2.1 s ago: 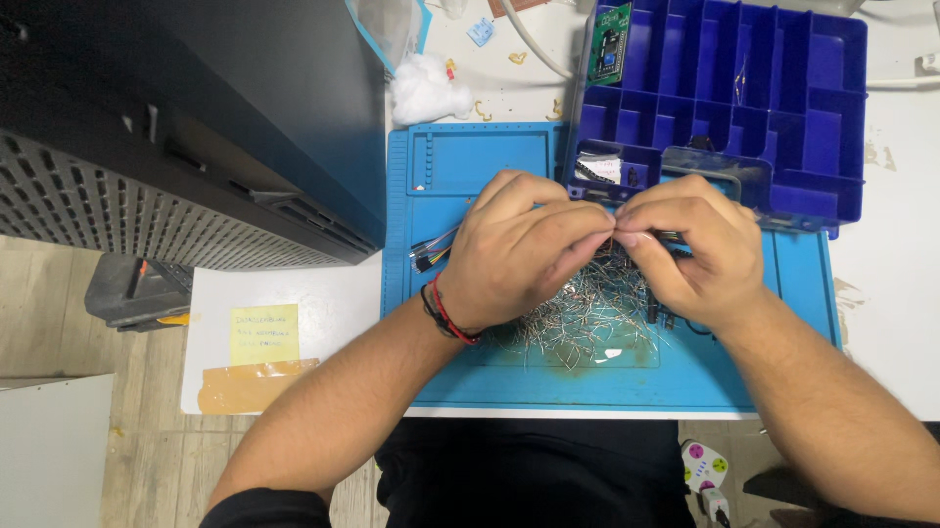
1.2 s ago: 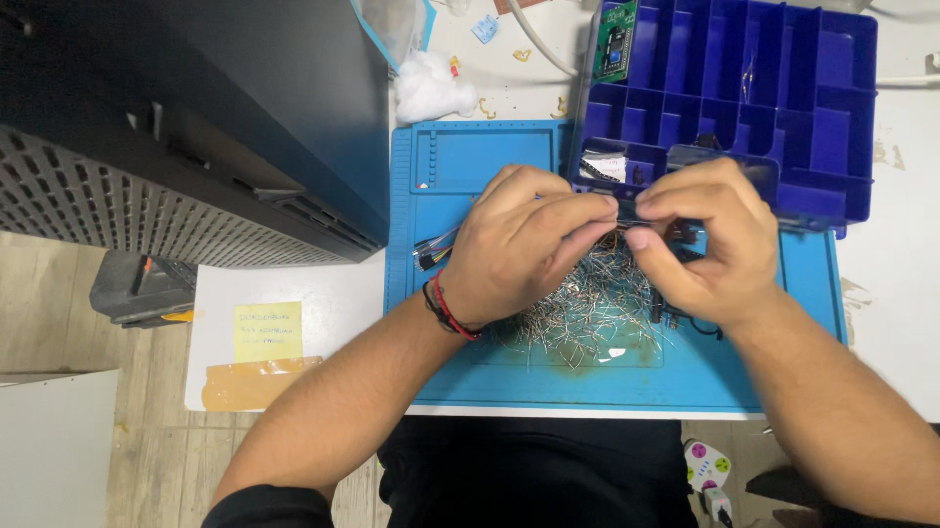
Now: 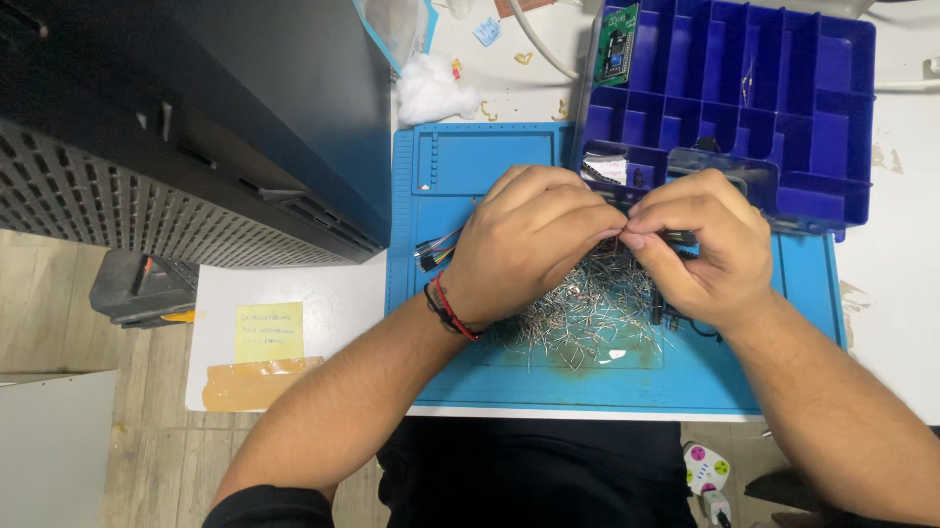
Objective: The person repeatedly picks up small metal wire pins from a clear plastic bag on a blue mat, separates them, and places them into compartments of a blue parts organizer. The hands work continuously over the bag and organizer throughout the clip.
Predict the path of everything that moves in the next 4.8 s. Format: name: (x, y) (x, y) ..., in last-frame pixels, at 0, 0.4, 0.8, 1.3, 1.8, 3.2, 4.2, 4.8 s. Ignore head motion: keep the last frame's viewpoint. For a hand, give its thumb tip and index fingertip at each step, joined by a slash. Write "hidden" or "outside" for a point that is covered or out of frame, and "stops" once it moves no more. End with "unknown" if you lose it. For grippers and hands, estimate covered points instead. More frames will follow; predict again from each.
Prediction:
thin metal wire pin: (624, 229) (624, 228) (627, 227) (650, 208) (776, 72) hidden hidden hidden
left hand: (614, 224)/(617, 227) (611, 227)/(615, 224) (610, 225)/(615, 220) (598, 201)/(601, 201) (592, 194)/(591, 198) (532, 198)/(570, 195) (613, 222)/(612, 210) (609, 218)/(609, 216)
right hand: (626, 226)/(635, 225) (626, 226)/(636, 224) (630, 221)/(647, 223) (676, 200)/(686, 211) (796, 95)/(804, 96) (551, 309)/(565, 303) (637, 211)/(640, 205) (629, 220)/(643, 220)

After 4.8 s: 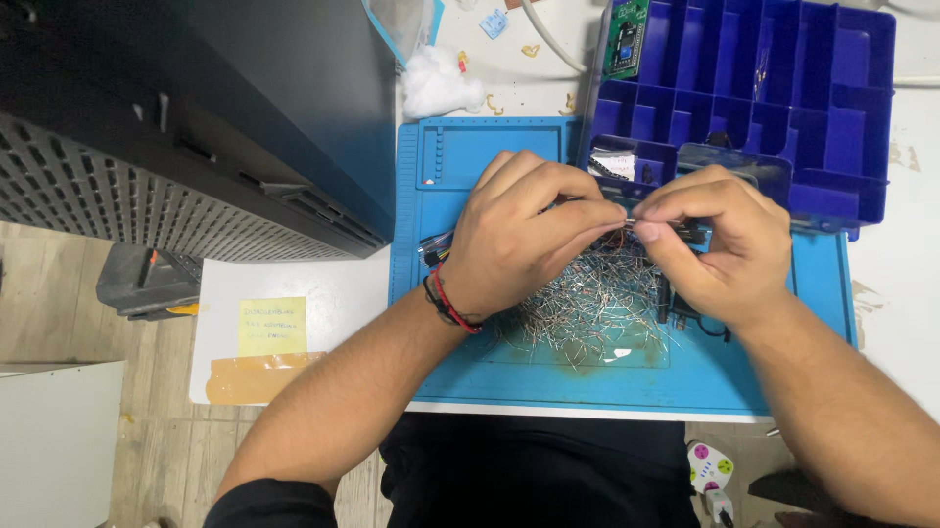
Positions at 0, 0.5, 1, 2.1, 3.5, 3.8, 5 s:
thin metal wire pin: (632, 220) (628, 222) (636, 231) (632, 228) (627, 191) (775, 90) hidden
left hand: (618, 214)/(618, 212) (617, 221)/(615, 215) (625, 234)/(630, 226) (627, 233)/(628, 219) (599, 192)/(599, 189) (605, 202)/(607, 201) (597, 207)/(552, 245)
right hand: (638, 217)/(653, 217) (637, 216)/(646, 218) (639, 224)/(645, 224) (634, 225)/(642, 224) (651, 190)/(655, 185) (782, 100)/(787, 76) (570, 322)/(561, 274)

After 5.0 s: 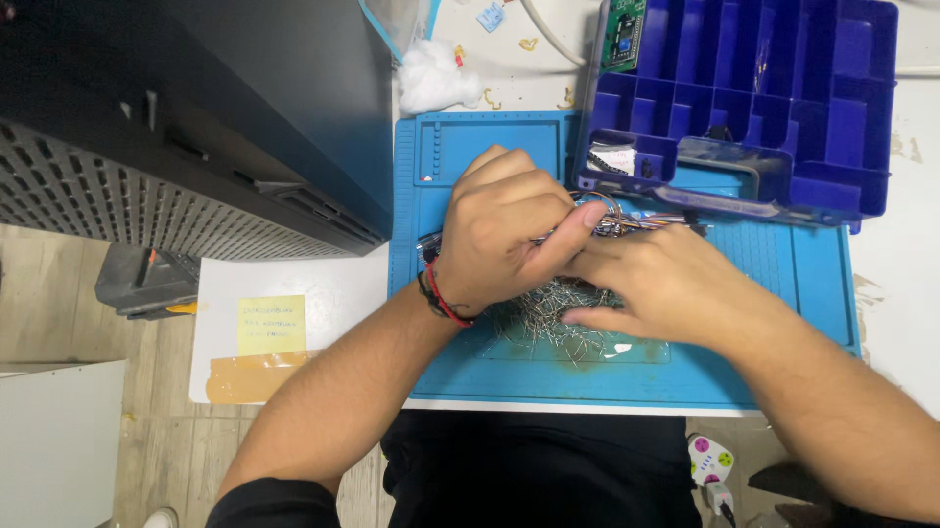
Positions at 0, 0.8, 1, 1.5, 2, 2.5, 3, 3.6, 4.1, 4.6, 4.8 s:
left hand: (599, 202)/(553, 240) (619, 235)/(607, 215) (628, 232)/(624, 228) (622, 228)/(621, 225) (623, 215)/(623, 209) (626, 225)/(633, 211) (632, 233)/(614, 213) (636, 242)/(644, 209) (633, 236)/(639, 221) (621, 222)/(622, 215) (630, 231)/(631, 220)
right hand: (571, 318)/(561, 270) (608, 254)/(608, 251) (627, 231)/(637, 235) (616, 247)/(648, 249) (631, 215)/(650, 212) (640, 214)/(662, 215) (637, 221)/(656, 220) stops

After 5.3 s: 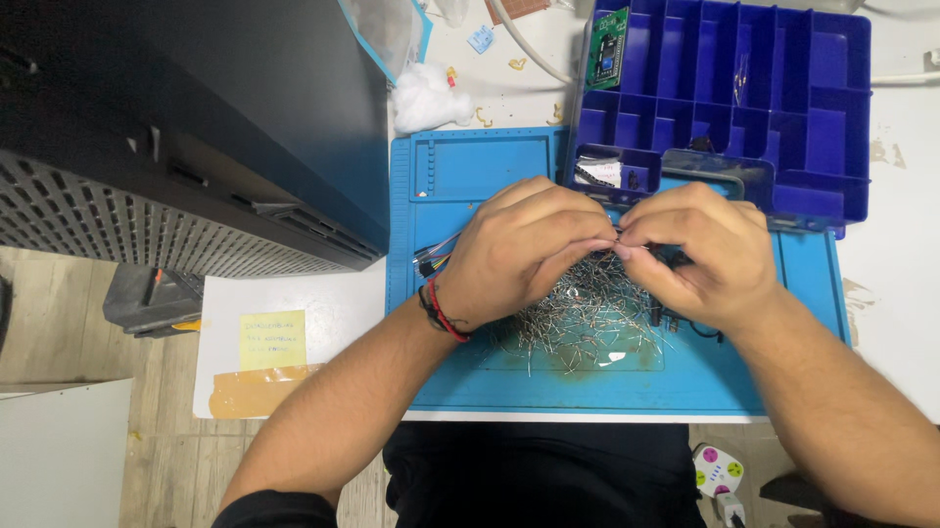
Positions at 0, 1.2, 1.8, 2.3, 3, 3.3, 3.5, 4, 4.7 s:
thin metal wire pin: (615, 242) (613, 223) (703, 129) hidden hidden hidden hidden hidden hidden
left hand: (602, 240)/(611, 236) (600, 218)/(603, 218) (593, 206)/(589, 185) (595, 216)/(594, 217) (608, 250)/(561, 263) (600, 298)/(560, 288) (607, 319)/(572, 302) (584, 294)/(565, 302) (597, 256)/(582, 262)
right hand: (617, 242)/(626, 241) (625, 216)/(629, 217) (719, 128)/(733, 145) (775, 75)/(790, 51) (636, 244)/(698, 250) (627, 285)/(664, 257) (642, 223)/(701, 249) (650, 207)/(701, 240) (629, 247)/(654, 249)

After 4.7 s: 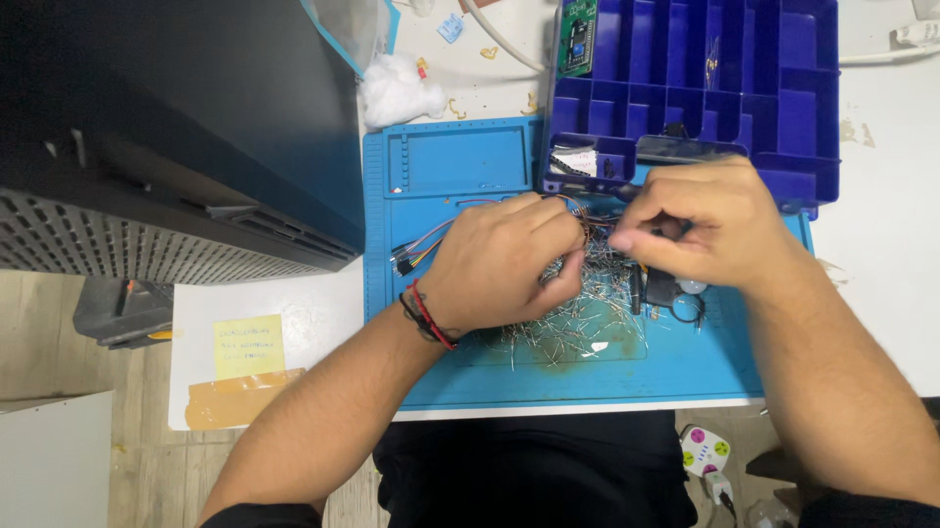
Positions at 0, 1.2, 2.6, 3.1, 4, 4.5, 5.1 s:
left hand: (574, 247)/(559, 253) (590, 226)/(578, 221) (592, 231)/(570, 220) (591, 239)/(585, 229) (588, 239)/(594, 228) (586, 236)/(592, 230) (588, 239)/(583, 228)
right hand: (606, 237)/(631, 238) (594, 219)/(605, 207) (597, 220)/(613, 218) (596, 221)/(611, 221) (597, 226)/(609, 227) (597, 223)/(612, 220) (595, 225)/(620, 220)

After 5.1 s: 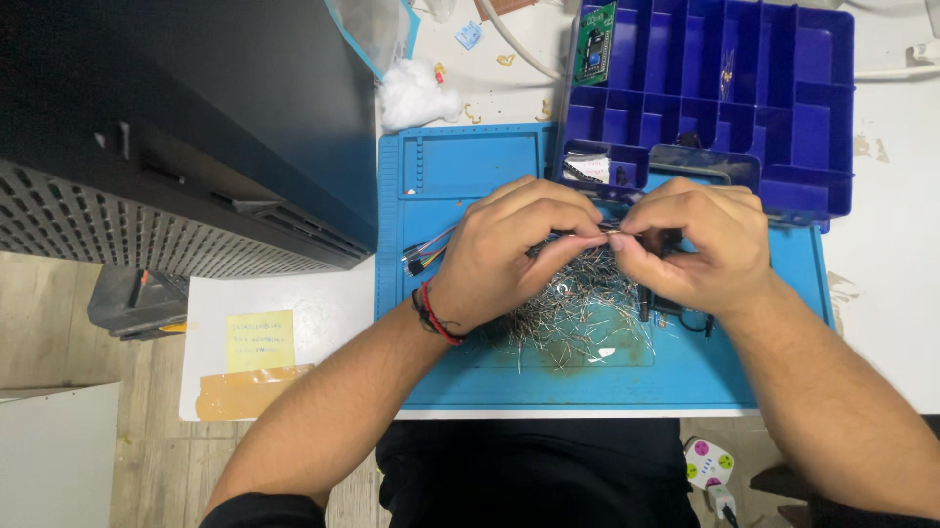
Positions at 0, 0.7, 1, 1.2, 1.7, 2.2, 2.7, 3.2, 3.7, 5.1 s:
left hand: (601, 244)/(596, 233) (592, 237)/(602, 230) (587, 235)/(599, 233) (594, 238)/(600, 237) (600, 240)/(609, 236) (603, 241)/(603, 230) (603, 219)/(598, 212) (592, 220)/(601, 212) (596, 236)/(599, 227) (575, 216)/(596, 223)
right hand: (608, 230)/(633, 226) (605, 240)/(622, 240) (612, 244)/(629, 244) (612, 237)/(638, 245) (605, 243)/(627, 252) (612, 245)/(623, 251) (611, 227)/(616, 232) (610, 225)/(612, 229) (608, 237)/(604, 237) (623, 230)/(630, 232)

